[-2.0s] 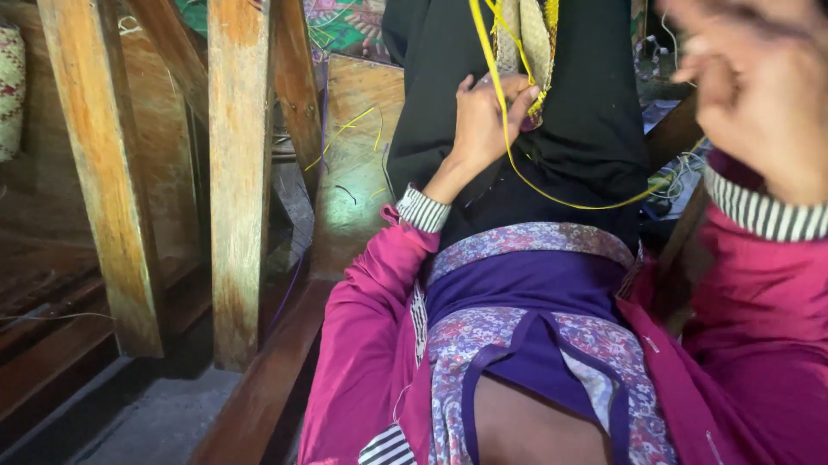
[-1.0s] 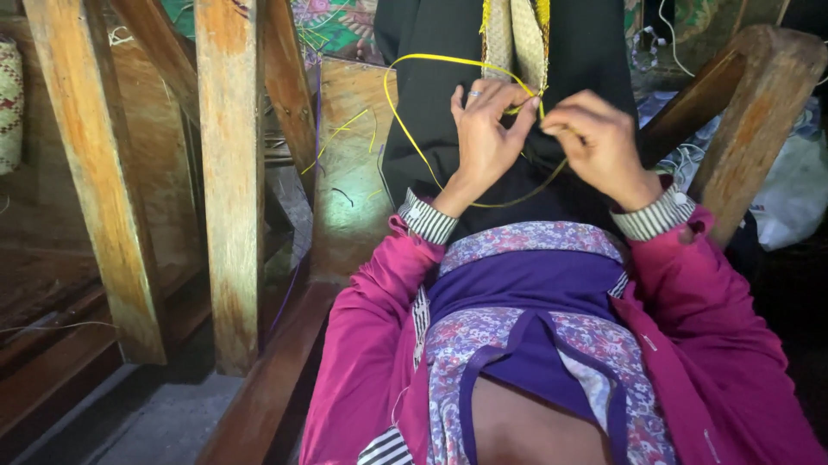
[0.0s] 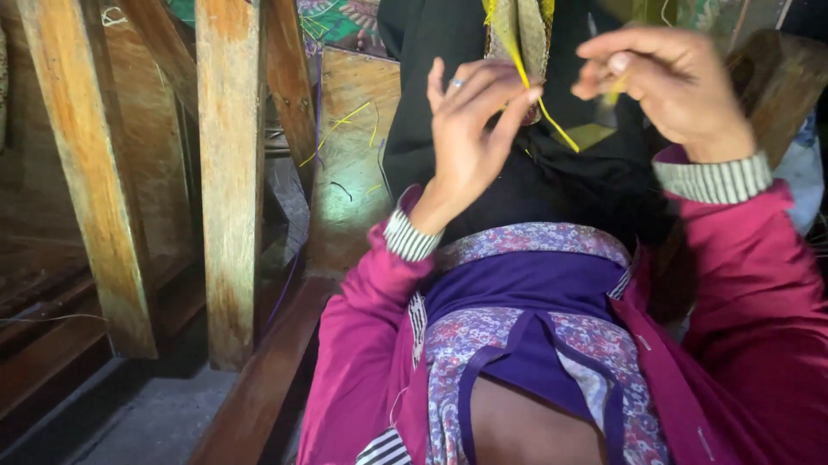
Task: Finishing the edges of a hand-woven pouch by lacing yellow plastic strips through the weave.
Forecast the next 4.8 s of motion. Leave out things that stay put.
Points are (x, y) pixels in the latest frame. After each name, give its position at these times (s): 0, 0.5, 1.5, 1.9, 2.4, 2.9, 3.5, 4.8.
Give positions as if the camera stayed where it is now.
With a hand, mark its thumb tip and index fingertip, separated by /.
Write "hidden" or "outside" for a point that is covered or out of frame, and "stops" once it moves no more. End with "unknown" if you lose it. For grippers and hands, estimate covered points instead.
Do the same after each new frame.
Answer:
hand-woven straw pouch: (519, 44) (534, 43) (534, 43) (534, 43) (523, 39) (517, 56) (567, 77) (566, 80)
yellow plastic lacing strip: (569, 142) (605, 131) (525, 129) (546, 239) (696, 305) (746, 267) (786, 242) (768, 225)
metal lacing needle: (596, 45) (599, 27) outside (603, 67) (572, 42) (576, 65) (624, 101) (606, 129)
left hand: (539, 103)/(534, 93) (554, 179)/(535, 197) (525, 206)/(549, 215) (545, 87)/(556, 56) (539, 77)/(542, 54) (534, 124)/(529, 98) (566, 165)/(569, 150) (571, 160)/(569, 146)
right hand: (607, 67)/(584, 57) (713, 245)/(688, 211) outside (650, 11)/outside (591, 18)/(588, 14) (612, 27)/(621, 28) (633, 85)/(651, 80) (625, 113)/(642, 103)

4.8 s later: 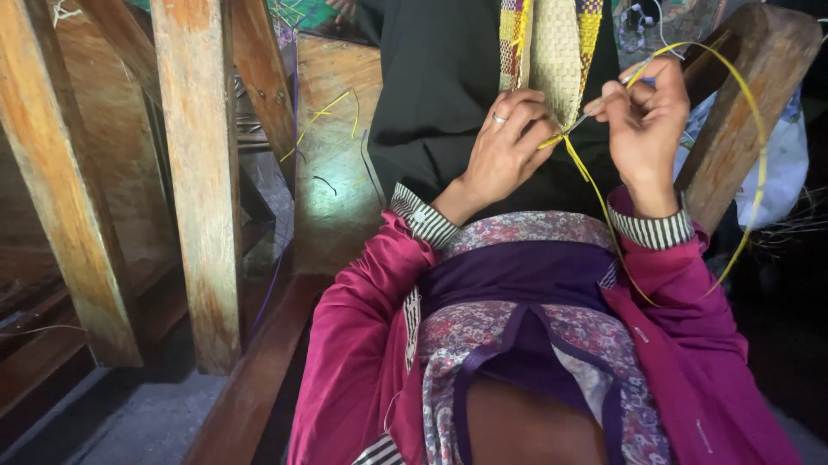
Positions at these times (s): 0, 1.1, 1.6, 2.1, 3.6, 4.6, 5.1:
hand-woven straw pouch: (551, 58) (543, 37) (543, 38) (542, 37) (545, 38) (548, 39) (548, 22)
yellow plastic lacing strip: (756, 207) (778, 201) (786, 189) (792, 196) (623, 175) (823, 124) (799, 148)
metal lacing needle: (593, 110) (592, 88) (595, 85) (604, 74) (601, 73) (598, 84) (595, 78)
left hand: (557, 143)/(555, 128) (525, 128)/(519, 124) (519, 126)/(532, 108) (544, 126)/(555, 94) (551, 114)/(545, 108) (548, 117)/(544, 115) (549, 121)/(546, 118)
right hand: (612, 92)/(630, 81) (610, 87)/(632, 70) (617, 74)/(634, 53) (634, 50)/(641, 32) (615, 57)/(617, 41) (619, 66)/(626, 51) (613, 62)/(614, 51)

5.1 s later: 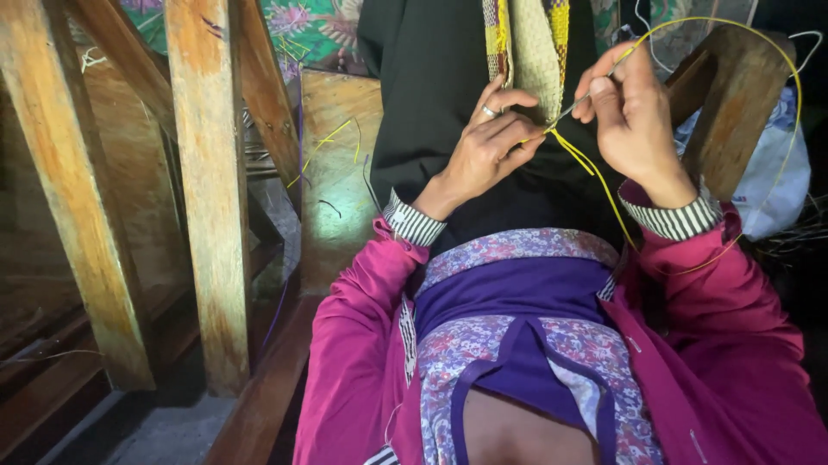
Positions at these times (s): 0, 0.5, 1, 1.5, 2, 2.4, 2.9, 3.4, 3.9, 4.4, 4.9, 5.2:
hand-woven straw pouch: (528, 54) (528, 54) (526, 53) (529, 62) (531, 63) (529, 65) (530, 72) (533, 73) (531, 70) (525, 70) (519, 69) (517, 63)
yellow plastic lacing strip: (784, 161) (755, 177) (727, 184) (787, 213) (785, 215) (747, 234) (782, 246) (778, 269) (765, 281) (746, 262) (743, 249) (742, 249)
metal lacing needle: (582, 98) (585, 105) (583, 114) (589, 115) (584, 111) (587, 112) (589, 125) (592, 130) (590, 133) (584, 120) (576, 110) (577, 113)
right hand: (599, 83)/(599, 73) (601, 94)/(610, 81) (594, 111)/(604, 100) (613, 101)/(625, 93) (602, 102)/(606, 94) (574, 120)/(590, 107) (575, 137)/(582, 128) (579, 135)/(596, 127) (578, 135)/(593, 132) (576, 129)/(588, 117) (568, 118)/(579, 108) (570, 123)/(576, 109)

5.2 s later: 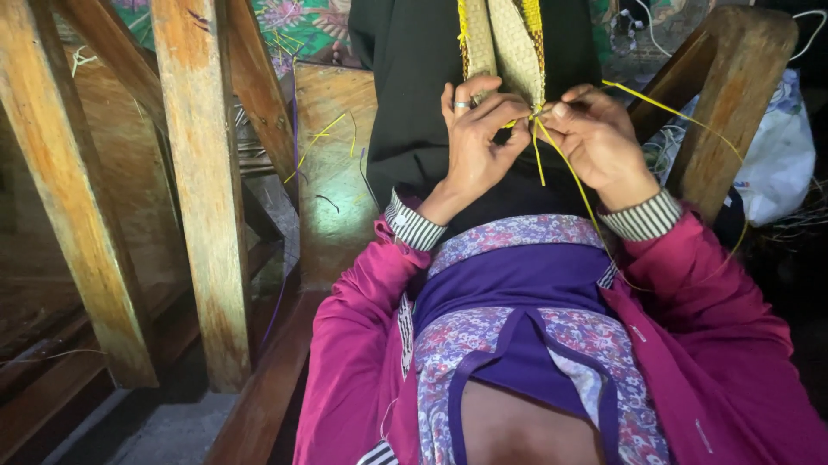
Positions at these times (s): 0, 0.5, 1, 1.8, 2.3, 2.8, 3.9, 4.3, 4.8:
hand-woven straw pouch: (505, 52) (514, 50) (513, 46) (528, 23) (536, 20) (543, 20) (548, 23) stops
yellow plastic lacing strip: (743, 232) (749, 233) (735, 211) (792, 228) (789, 267) (772, 253) (778, 253) (760, 276) (772, 275)
metal lacing needle: (569, 101) (572, 90) (566, 82) (612, 9) (624, 31) (622, 41) (616, 54) (614, 73) (628, 76)
left hand: (524, 126)/(527, 121) (515, 129)/(527, 108) (516, 120)/(522, 106) (527, 82)/(536, 68) (532, 73)/(542, 56) (537, 91)/(547, 74) (540, 96)/(553, 79) (548, 92)/(555, 71) (546, 104)/(561, 79)
right hand: (563, 111)/(569, 96) (566, 101)/(575, 87) (562, 93)/(567, 80) (586, 40)/(605, 14) (593, 43)/(621, 33) (595, 58)/(615, 43) (594, 70)/(608, 61) (599, 78)/(619, 75) (604, 79)/(626, 78)

